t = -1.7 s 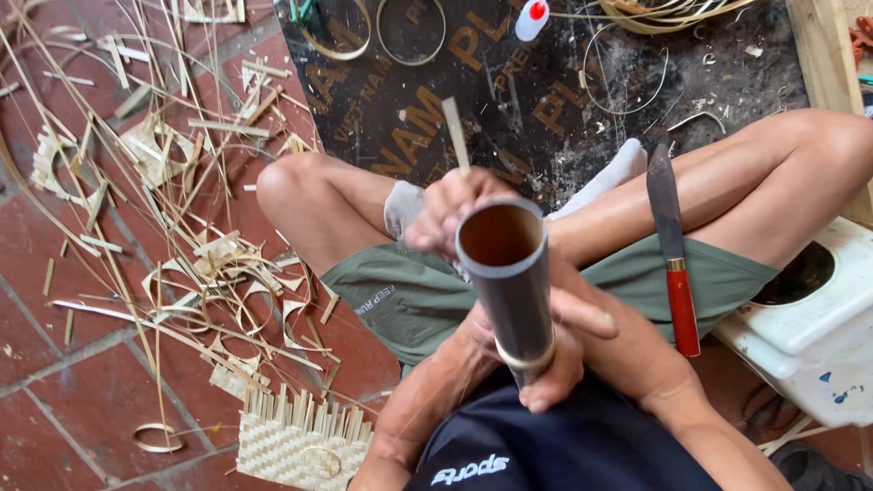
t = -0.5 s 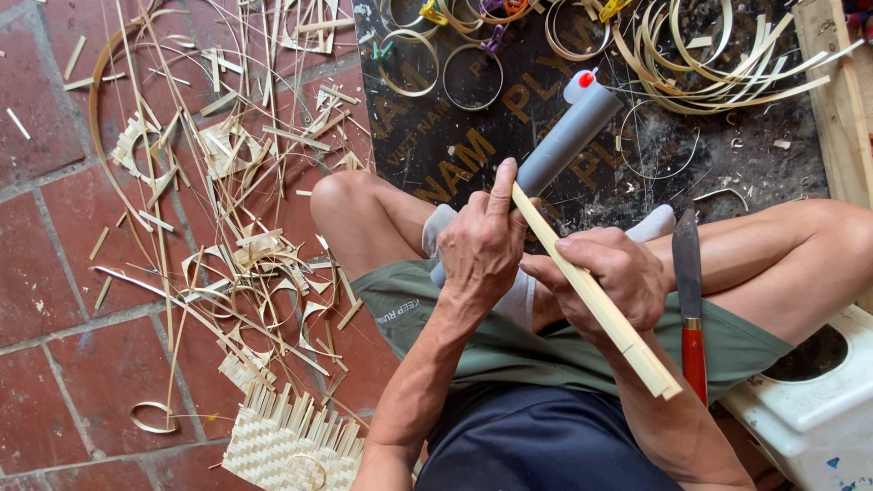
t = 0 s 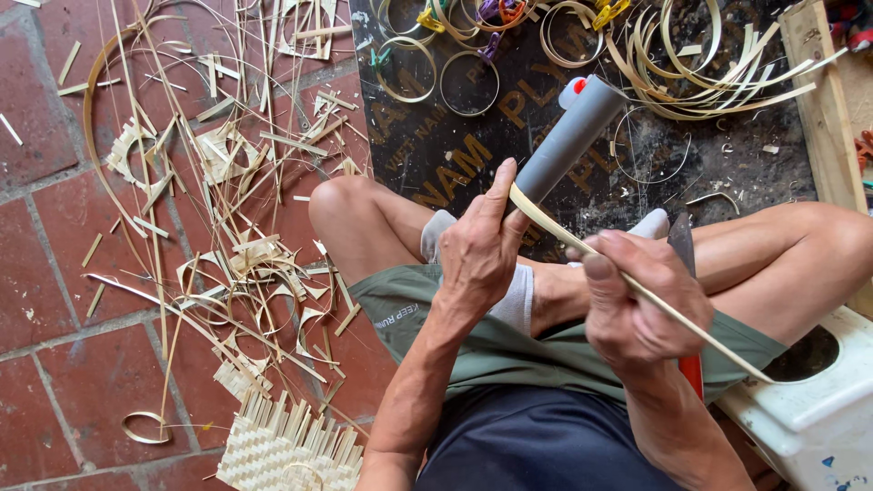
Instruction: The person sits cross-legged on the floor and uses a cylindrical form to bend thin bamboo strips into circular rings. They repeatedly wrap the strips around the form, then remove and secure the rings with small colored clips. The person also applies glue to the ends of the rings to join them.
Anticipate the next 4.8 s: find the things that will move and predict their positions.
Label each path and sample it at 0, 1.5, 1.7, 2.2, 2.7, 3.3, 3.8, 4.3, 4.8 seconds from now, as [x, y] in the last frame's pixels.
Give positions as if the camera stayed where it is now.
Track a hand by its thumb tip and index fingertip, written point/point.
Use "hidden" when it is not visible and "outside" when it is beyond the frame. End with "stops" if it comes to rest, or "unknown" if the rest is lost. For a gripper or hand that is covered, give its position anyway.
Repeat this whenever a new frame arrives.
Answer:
grey plastic pipe: [529, 181] [519, 212] [489, 211] [496, 204] [552, 298] [528, 364] [530, 341] [532, 240] [311, 242]
long pale bamboo strip: [621, 277] [538, 226] [538, 218] [514, 201] [550, 296] [539, 336] [528, 376] [548, 266] [759, 5]
left hand: [529, 210]/[505, 160] [522, 242]/[528, 190] [502, 228]/[512, 176] [495, 227]/[477, 182] [522, 284]/[577, 321] [514, 387]/[498, 432] [513, 337]/[533, 401] [502, 223]/[552, 255] [322, 234]/[332, 252]
right hand: [596, 257]/[611, 239] [628, 213]/[607, 227] [554, 243]/[567, 235] [567, 233]/[569, 242] [580, 282]/[580, 231] [527, 410]/[500, 366] [518, 353]/[495, 300] [576, 284]/[574, 263] [708, 56]/[717, 59]

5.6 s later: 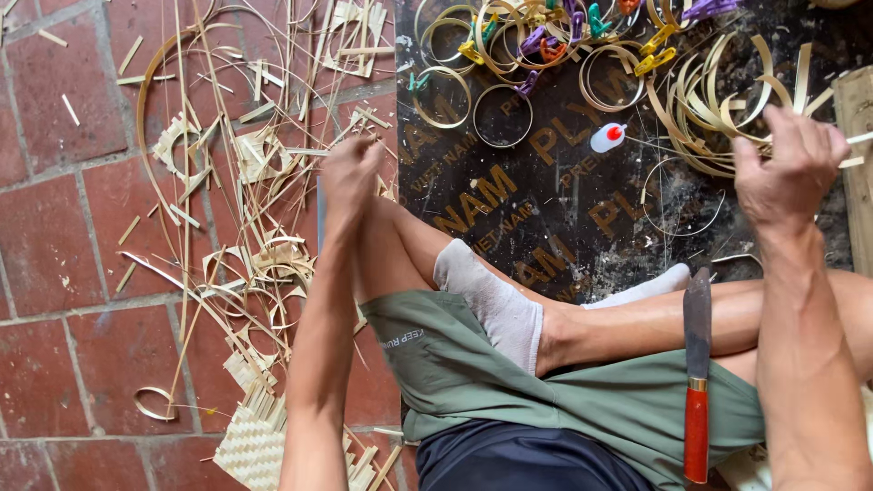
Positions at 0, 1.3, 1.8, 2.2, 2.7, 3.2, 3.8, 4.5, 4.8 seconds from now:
bamboo ring: [441, 97] [536, 301] [519, 257] [534, 283] [438, 206] [412, 209] [454, 233] [408, 226] [389, 183]
green clip: [416, 83] [559, 260] [561, 258] [610, 225] [567, 237] stops
bamboo ring: [502, 116] [502, 116] [502, 116] [502, 116] [502, 116] [455, 179] [502, 230] [449, 203] [409, 190]
purple clip: [527, 85] [527, 85] [527, 85] [527, 85] [527, 85] [461, 131] [537, 234] [581, 218] [527, 277]
left hand: [379, 145]/[366, 145] [521, 281]/[519, 270] [547, 297]/[541, 287] [513, 308]/[518, 312] [425, 224]/[431, 222] [394, 191]/[419, 195] [495, 270]/[506, 265] [444, 229]/[457, 230] [398, 177]/[414, 173]
right hand: [752, 147]/[760, 129] [558, 237]/[544, 262] [589, 253]/[561, 248] [601, 227]/[594, 243] [524, 203]/[544, 193] [486, 209]/[483, 202] [562, 251]/[551, 231] [564, 239]/[571, 215] [485, 133]/[488, 125]

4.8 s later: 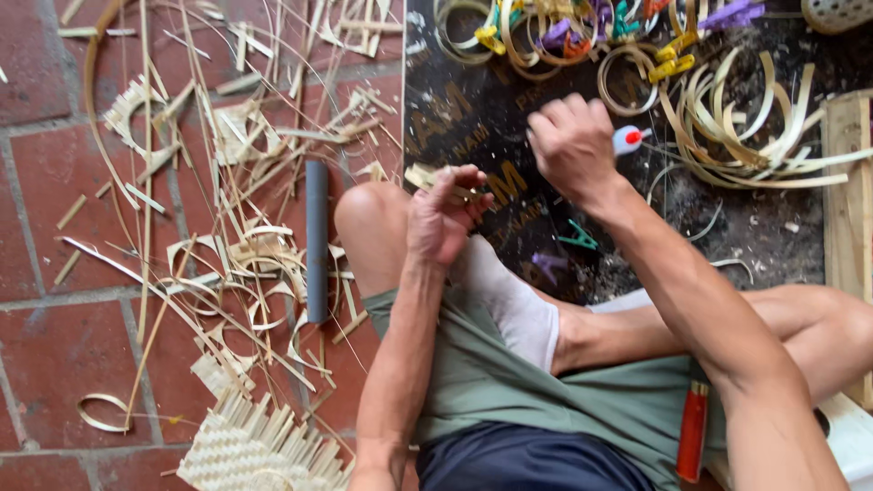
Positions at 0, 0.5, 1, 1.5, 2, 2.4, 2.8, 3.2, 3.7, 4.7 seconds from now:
bamboo ring: [426, 179] [400, 150] [433, 202] [412, 194] [374, 160] [372, 175] [458, 201] [445, 192] [416, 185] [441, 198]
bamboo ring: [457, 188] [409, 152] [448, 192] [430, 175] [380, 154] [377, 169] [472, 197] [459, 187] [424, 172] [454, 192]
bamboo ring: [467, 27] outside [510, 178] [483, 174] [406, 159] [395, 169] [495, 185] [481, 179] [437, 162] [471, 183]
yellow clip: [488, 37] [443, 3] [525, 191] [573, 186] [516, 180] stops
bamboo ring: hidden hidden [471, 43] [471, 43] [440, 17] [465, 90] [537, 196] [522, 195] [434, 149] [490, 181]
teal clip: hidden hidden [495, 26] [495, 26] [495, 26] [496, 136] [532, 208] [533, 190] [543, 221] [543, 221]
bamboo ring: hidden hidden hidden hidden hidden hidden hidden hidden [617, 63] [517, 209]
teal clip: hidden hidden hidden hidden hidden hidden [614, 33] [614, 33] [614, 33] [522, 140]
left hand: [446, 174]/[461, 171] [434, 142]/[443, 134] [498, 201]/[506, 204] [462, 190]/[472, 195] [397, 147]/[403, 141] [408, 157]/[415, 152] [514, 224]/[516, 214] [498, 210]/[503, 211] [433, 168]/[450, 159] [465, 196]/[493, 203]
right hand: [535, 133]/[539, 125] outside/[471, 3] [544, 199]/[536, 195] [573, 205]/[585, 203] [462, 57]/[461, 52] [506, 77]/[503, 102] [538, 151]/[538, 183] [545, 218]/[550, 203] [563, 69]/[560, 83] [538, 244]/[535, 234]

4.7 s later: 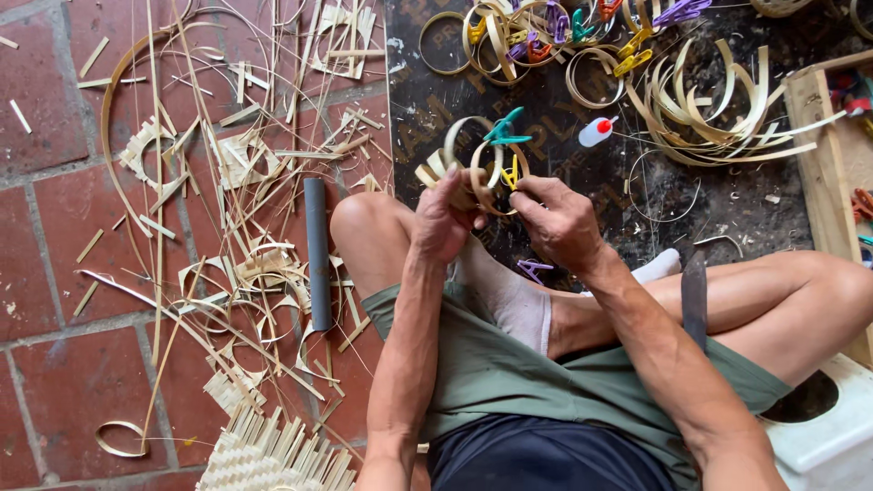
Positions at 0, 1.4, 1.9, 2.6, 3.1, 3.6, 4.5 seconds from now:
bamboo ring: [430, 176] [431, 190] [545, 201] hidden hidden hidden hidden
bamboo ring: [441, 168] [442, 180] [547, 199] hidden hidden hidden hidden
bamboo ring: [457, 161] [454, 175] [551, 198] hidden hidden hidden hidden
bamboo ring: [468, 143] [485, 172] [593, 203] hidden hidden hidden hidden
bamboo ring: [499, 177] [494, 171] [553, 206] hidden hidden hidden hidden
teal clip: [506, 130] [557, 206] [612, 205] stops
left hand: [452, 172]/[478, 178] [476, 188]/[480, 177] [555, 221]/[557, 210] [465, 166]/[480, 157] [458, 163]/[472, 154] [462, 142]/[476, 133] [525, 171]/[527, 163]
right hand: [522, 206]/[516, 195] [539, 204]/[553, 174] [542, 247]/[553, 227] outside outside outside outside

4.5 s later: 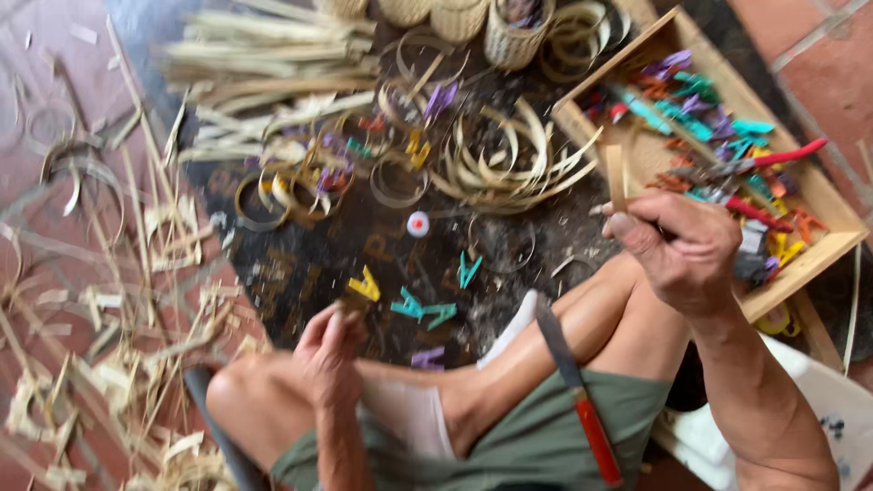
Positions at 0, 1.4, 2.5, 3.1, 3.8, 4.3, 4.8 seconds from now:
short tan bamboo strip loop: [615, 177] [443, 445] [441, 455] [439, 464] [438, 429] [422, 435] [395, 430]
left hand: [335, 315]/[338, 303] [404, 468]/[400, 446] [432, 465]/[437, 458] [431, 470]/[435, 463] [420, 458]/[424, 455] [419, 480]/[414, 471] [408, 468]/[403, 448]
right hand: [611, 219]/[617, 219] [463, 459]/[457, 441] [454, 464]/[443, 451] [447, 470]/[435, 458] [460, 435]/[461, 421] [442, 467]/[451, 448] [414, 452]/[418, 438]

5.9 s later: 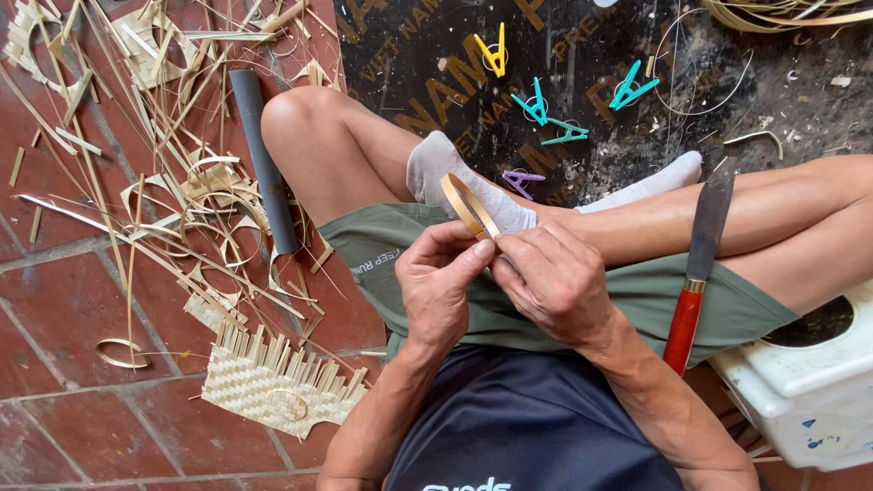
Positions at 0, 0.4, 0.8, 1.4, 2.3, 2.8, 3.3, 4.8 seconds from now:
teal clip: [532, 104] [532, 104] [532, 104] [532, 104] [532, 104] [532, 104] [532, 104] [519, 191]
short tan bamboo strip loop: [469, 209] [465, 205] [459, 202] [472, 182] [483, 177] [494, 162] [465, 126] [474, 164]
white glue bottle with red cap: outside outside outside [580, 185] [546, 210] [549, 198] [611, 29] outside
left hand: [482, 245]/[475, 227] [483, 243]/[474, 227] [481, 239]/[472, 214] [491, 224]/[485, 196] [497, 220]/[495, 187] [506, 211]/[500, 174] [476, 179]/[470, 146] [486, 209]/[487, 179]
right hand: [495, 256]/[503, 240] [509, 253]/[511, 235] [609, 12]/outside [588, 206]/[598, 153] [589, 226]/[568, 186] [598, 216]/[575, 173] [605, 62]/[616, 10] [548, 195]/[529, 177]

